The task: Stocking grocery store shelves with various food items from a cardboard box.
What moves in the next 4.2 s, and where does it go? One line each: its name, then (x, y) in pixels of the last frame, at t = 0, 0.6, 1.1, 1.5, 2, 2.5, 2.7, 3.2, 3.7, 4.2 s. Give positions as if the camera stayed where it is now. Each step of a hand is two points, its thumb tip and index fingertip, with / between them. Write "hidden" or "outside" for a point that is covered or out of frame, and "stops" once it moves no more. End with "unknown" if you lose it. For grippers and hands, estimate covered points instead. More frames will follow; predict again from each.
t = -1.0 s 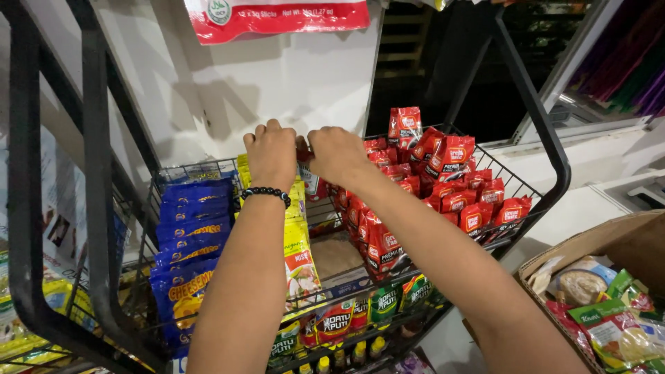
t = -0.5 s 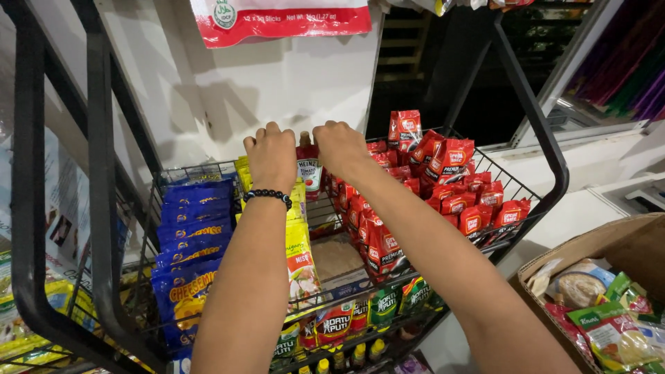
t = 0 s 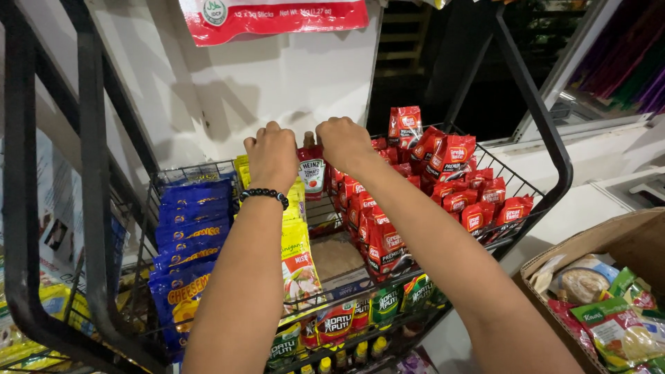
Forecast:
red Heinz ketchup pouch: (312, 171) (312, 171) (313, 173) (312, 173) (309, 171) (310, 169) (310, 168) (324, 189) stops
left hand: (282, 153)/(288, 151) (289, 150)/(292, 149) (291, 149)/(295, 148) (289, 147)/(294, 148) (287, 147)/(287, 148) (295, 150)/(294, 144) (295, 155)/(295, 145) (321, 145)/(300, 124) (582, 265)/(572, 234) (602, 297)/(590, 293)
right hand: (333, 145)/(327, 142) (335, 150)/(328, 145) (336, 146)/(329, 147) (335, 146)/(329, 145) (331, 148)/(323, 144) (329, 144)/(318, 139) (330, 147)/(321, 140) (393, 175)/(394, 154) outside (610, 307)/(606, 301)

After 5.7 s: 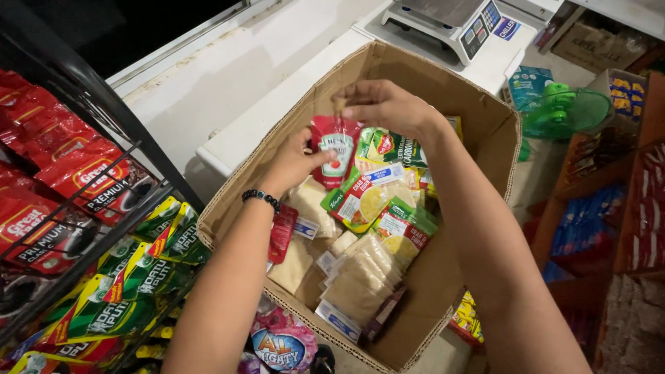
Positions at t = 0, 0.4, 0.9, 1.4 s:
red Heinz ketchup pouch: (335, 149) (303, 121) (241, 151) outside
left hand: (333, 157)/(330, 142) (303, 108)/(294, 110) (204, 145)/(203, 136) outside
right hand: (346, 121)/(334, 104) (309, 123)/(303, 117) (258, 121)/(250, 111) outside

